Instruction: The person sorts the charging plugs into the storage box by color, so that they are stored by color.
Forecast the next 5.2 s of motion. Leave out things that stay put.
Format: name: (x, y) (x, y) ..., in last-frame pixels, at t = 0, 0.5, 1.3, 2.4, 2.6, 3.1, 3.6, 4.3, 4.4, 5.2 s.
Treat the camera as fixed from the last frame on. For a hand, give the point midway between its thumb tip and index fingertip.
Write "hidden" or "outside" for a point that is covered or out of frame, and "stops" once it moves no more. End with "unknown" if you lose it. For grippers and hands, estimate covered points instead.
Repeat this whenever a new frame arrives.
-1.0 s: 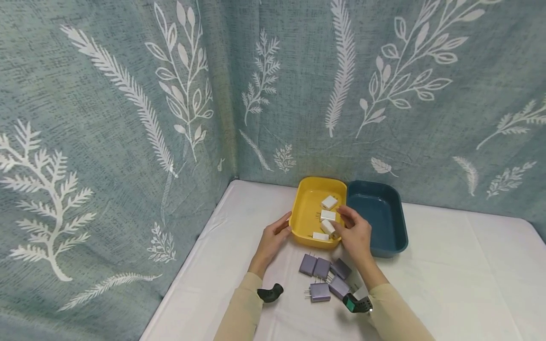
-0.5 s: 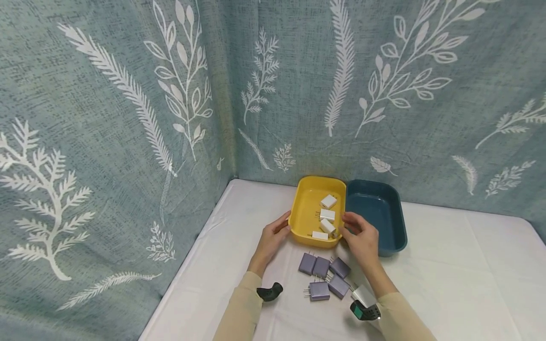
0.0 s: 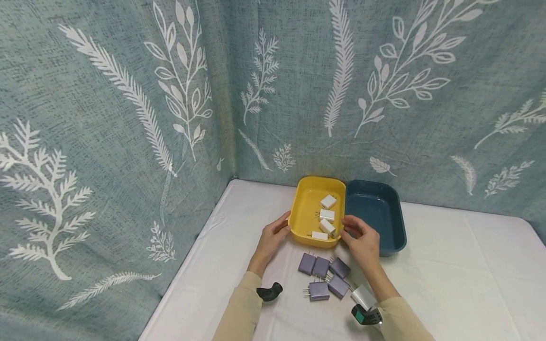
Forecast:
right hand: (329, 223) (329, 226) (331, 233) (336, 241) (337, 243) (338, 247) (340, 252) (342, 256) (342, 257) (345, 264)

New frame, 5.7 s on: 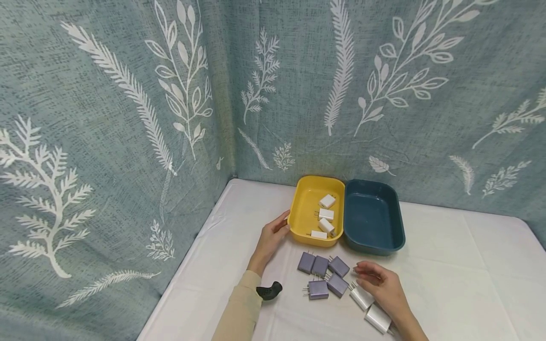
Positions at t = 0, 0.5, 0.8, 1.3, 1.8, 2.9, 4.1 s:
right hand: (343, 269) (342, 275) (342, 277) (343, 283) (344, 286) (347, 282) (347, 280)

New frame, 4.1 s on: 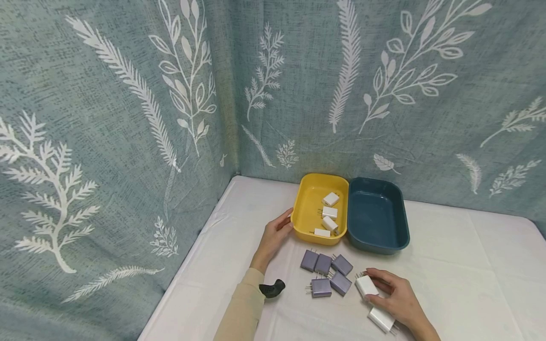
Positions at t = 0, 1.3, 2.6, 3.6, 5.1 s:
white charging plug: (367, 287) (364, 283) (354, 276) (346, 267) (339, 254)
right hand: (350, 279) (349, 275) (339, 269) (332, 260) (325, 248)

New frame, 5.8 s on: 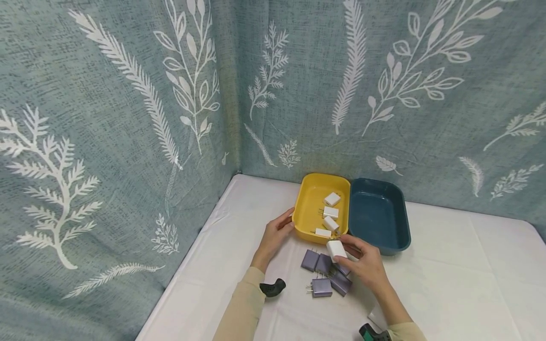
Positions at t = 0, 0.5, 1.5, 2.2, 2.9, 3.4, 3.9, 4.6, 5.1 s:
white charging plug: (336, 251) (333, 247) (329, 237) (324, 230) (320, 226) (318, 223) (306, 223) stops
right hand: (324, 245) (320, 240) (317, 232) (312, 225) (307, 223) (304, 220) (305, 218) (311, 224) (313, 226)

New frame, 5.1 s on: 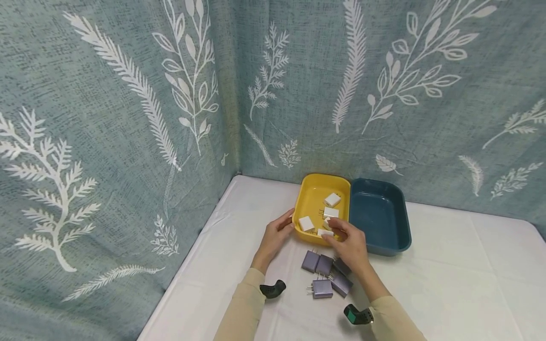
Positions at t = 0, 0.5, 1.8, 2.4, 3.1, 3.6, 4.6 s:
right hand: (313, 227) (316, 229) (326, 238) (332, 244) (340, 253) (344, 260) (347, 274)

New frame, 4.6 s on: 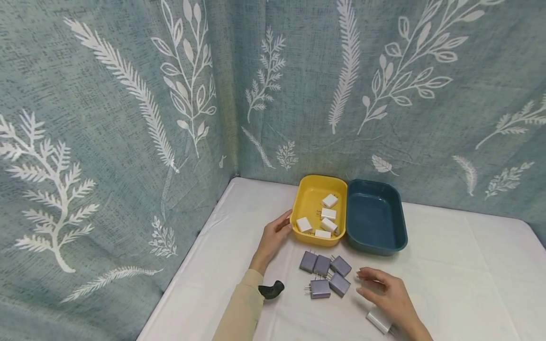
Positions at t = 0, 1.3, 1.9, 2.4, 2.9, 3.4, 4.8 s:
white charging plug: (380, 320) (380, 320) (379, 318) (381, 318) (380, 317) (378, 314) (367, 284)
right hand: (344, 274) (348, 292) (353, 298) (359, 305) (361, 308) (360, 304) (353, 277)

